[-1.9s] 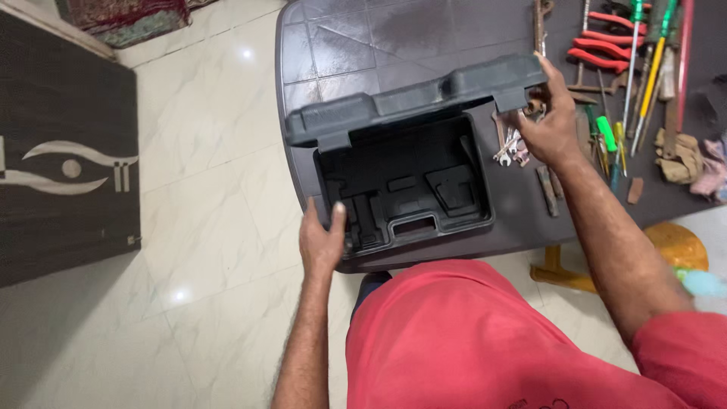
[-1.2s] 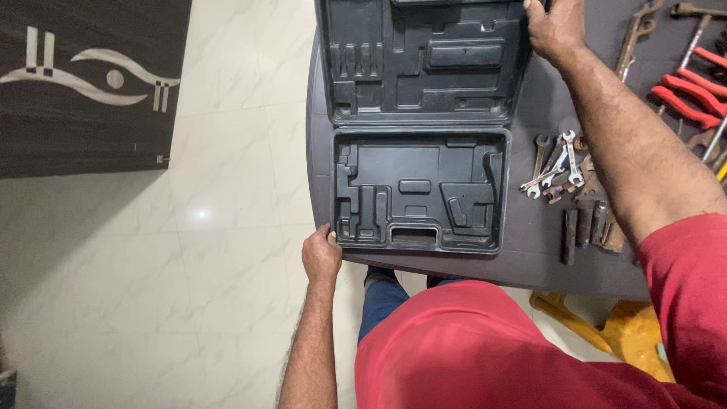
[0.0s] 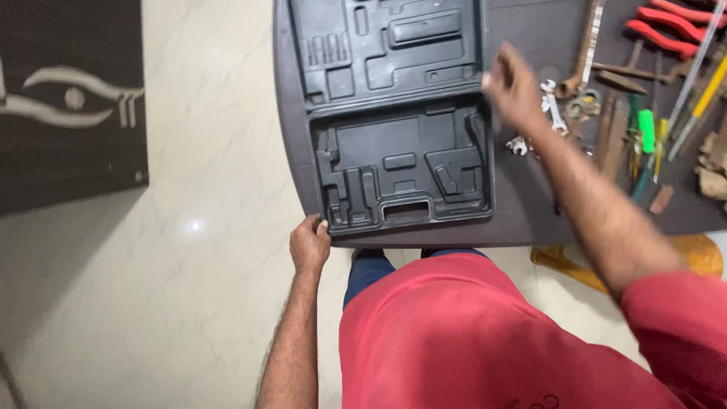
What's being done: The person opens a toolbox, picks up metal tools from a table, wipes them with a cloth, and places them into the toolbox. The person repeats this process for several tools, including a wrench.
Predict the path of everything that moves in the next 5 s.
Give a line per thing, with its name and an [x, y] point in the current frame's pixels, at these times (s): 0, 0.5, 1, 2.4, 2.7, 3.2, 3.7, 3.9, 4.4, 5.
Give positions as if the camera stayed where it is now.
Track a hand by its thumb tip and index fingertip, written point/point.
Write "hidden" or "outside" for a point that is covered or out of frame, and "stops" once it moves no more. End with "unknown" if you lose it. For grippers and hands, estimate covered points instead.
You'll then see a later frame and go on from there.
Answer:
black plastic toolbox: [396, 102] [379, 117] [371, 124] [378, 104] stops
long dark metal socket: [554, 188] [554, 188] [554, 188] [518, 190] [507, 209] [529, 244] [541, 240] [536, 241] [533, 235] [532, 231]
tan cloth: [713, 166] [713, 166] [713, 166] [713, 166] [713, 166] [713, 166] [713, 166] [713, 166] [668, 179] [682, 185]
left hand: [324, 223]/[318, 216] [325, 221]/[315, 226] [320, 225]/[312, 226] [365, 304]/[351, 300] [425, 282]/[410, 267] [510, 220]/[502, 210] [517, 254]/[509, 242] [516, 253]/[510, 247] [503, 244]/[504, 244] [506, 247]/[508, 242]
right hand: [485, 80]/[503, 48] [472, 211]/[485, 196] [470, 212]/[497, 196] [506, 211]/[520, 209] [510, 225]/[501, 230] [537, 253]/[517, 247] [562, 213]/[551, 213] [552, 207]/[538, 207] [637, 182]/[679, 152] [658, 185]/[684, 177]

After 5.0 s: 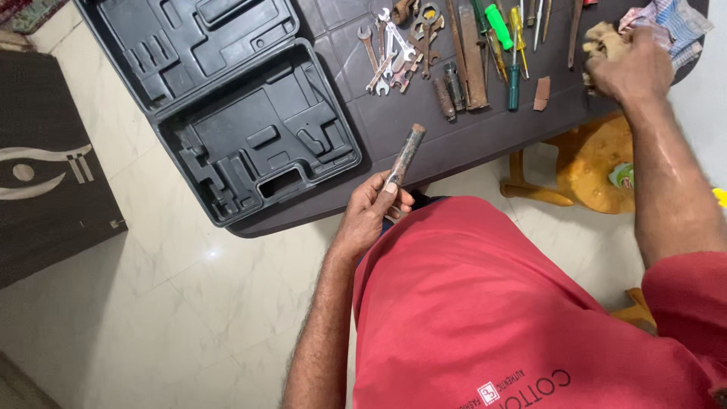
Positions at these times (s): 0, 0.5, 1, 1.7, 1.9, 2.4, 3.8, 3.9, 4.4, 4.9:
long dark metal socket: [404, 158] [392, 175] [377, 178] [301, 224] [314, 243] [308, 263] [283, 283] [289, 282] [277, 267] [291, 265]
tan cloth: [605, 51] [402, 159] [352, 183] [174, 360] [249, 277] [217, 369] [220, 381] [231, 380] [211, 358] [246, 329]
left hand: [393, 182]/[405, 177] [396, 180]/[406, 173] [369, 212]/[379, 189] [285, 269]/[298, 253] [285, 289]/[302, 261] [302, 309]/[307, 300] [246, 303]/[247, 288] [249, 302]/[252, 286] [243, 277]/[244, 262] [242, 276]/[242, 255]
right hand: [598, 61]/[628, 41] [413, 183]/[403, 146] [382, 178]/[373, 162] [296, 269]/[277, 264] [317, 212]/[320, 201] [291, 282]/[283, 252] [276, 277]/[285, 268] [282, 269]/[290, 276] [291, 300]/[286, 260] [301, 258]/[297, 248]

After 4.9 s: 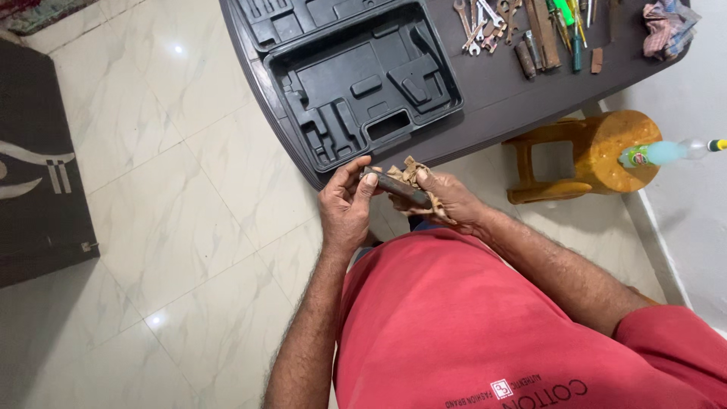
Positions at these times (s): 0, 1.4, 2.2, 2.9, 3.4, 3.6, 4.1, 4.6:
long dark metal socket: [396, 189] [330, 129] [334, 136] stops
tan cloth: [418, 187] [499, 204] [493, 204] [509, 195] [563, 73] [549, 58] [505, 53] [522, 42]
left hand: [373, 176]/[370, 159] [320, 104]/[318, 98] [322, 114]/[315, 104] [342, 137]/[325, 112] [420, 198]/[405, 185] [436, 197]/[420, 186] [454, 196]/[436, 187] [471, 178]/[448, 172]
right hand: [418, 171]/[397, 178] [496, 201]/[496, 196] [487, 202]/[488, 196] [503, 181]/[504, 179] [557, 73]/[567, 68] [545, 62]/[556, 58] [501, 62]/[517, 51] [514, 52]/[528, 48]

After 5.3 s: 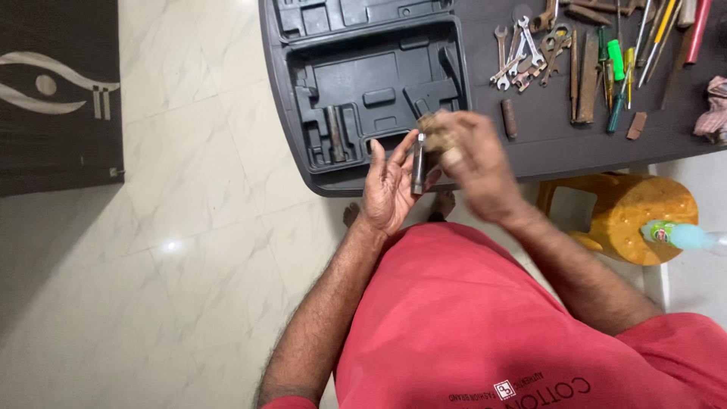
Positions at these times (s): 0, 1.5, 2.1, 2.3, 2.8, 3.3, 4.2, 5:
short shiny metal socket: [418, 165] [342, 161] [343, 157] [350, 157] [349, 164] [351, 171] [334, 175] [325, 122]
tan cloth: [438, 136] [369, 163] [368, 179] [380, 180] [378, 153] [380, 173] [371, 194] [388, 187]
left hand: [369, 143]/[417, 131] [340, 156]/[369, 133] [332, 157]/[366, 122] [340, 163]/[373, 131] [353, 190]/[373, 136] [359, 193]/[367, 135] [342, 175]/[342, 157] [338, 135]/[321, 112]
right hand: [448, 156]/[436, 128] [359, 176]/[373, 142] [360, 172]/[369, 163] [377, 161]/[375, 162] [378, 154]/[369, 154] [388, 145]/[361, 154] [369, 178]/[366, 182] [386, 175]/[388, 180]

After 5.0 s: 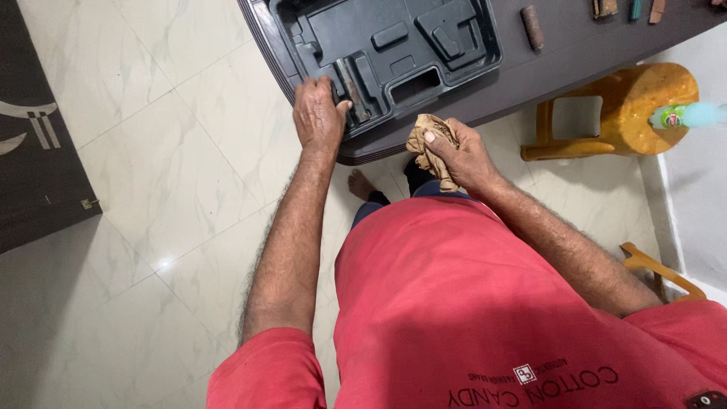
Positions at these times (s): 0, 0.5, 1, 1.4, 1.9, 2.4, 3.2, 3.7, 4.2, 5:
short shiny metal socket: [335, 97] [333, 108] [331, 107] [333, 108] [362, 99] stops
rusty brown metal socket: [533, 28] [533, 28] [533, 28] [533, 28] [533, 28] [529, 46] [522, 75] [521, 80] [499, 93] [574, 95]
tan cloth: [433, 148] [435, 147] [436, 144] [440, 145] [441, 104] [531, 18] [570, 62] [563, 54] [568, 33] [626, 29]
left hand: [350, 108]/[326, 86] [347, 134]/[319, 82] [342, 127]/[321, 90] [341, 127]/[321, 90] [428, 121]/[445, 112] [508, 117]/[480, 118] [518, 65]/[506, 53] [535, 90]/[512, 71] [485, 99]/[494, 90] [586, 121]/[559, 92]
right hand: [430, 135]/[428, 140] [432, 134]/[430, 138] [434, 130]/[432, 133] [435, 135]/[433, 135] [449, 156]/[438, 120] [525, 40]/[538, 4] [563, 54]/[546, 43] [569, 48]/[553, 29] [544, 59]/[564, 20] [633, 34]/[638, 25]

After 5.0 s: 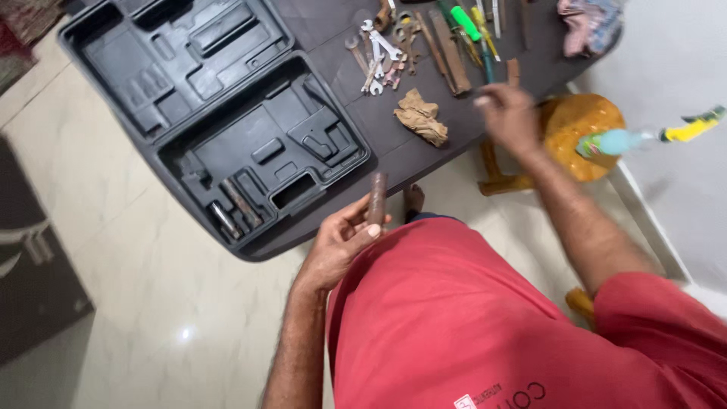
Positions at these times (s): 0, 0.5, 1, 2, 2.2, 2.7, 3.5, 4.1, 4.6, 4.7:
rusty brown metal socket: [377, 201] [425, 186] [430, 223] [404, 395] outside outside [405, 408] outside outside outside
small reddish-brown sandpaper piece: [512, 72] [491, 70] [474, 160] outside outside outside outside outside outside outside
left hand: [381, 230]/[376, 194] [429, 209]/[419, 180] [427, 248]/[421, 212] outside/[398, 373] outside/[398, 387] outside/[392, 390] outside/[404, 391] outside/[414, 405] outside/[423, 405] outside/[421, 403]
right hand: [481, 103]/[484, 94] [493, 88]/[491, 79] [487, 169]/[488, 159] outside outside outside outside outside outside outside

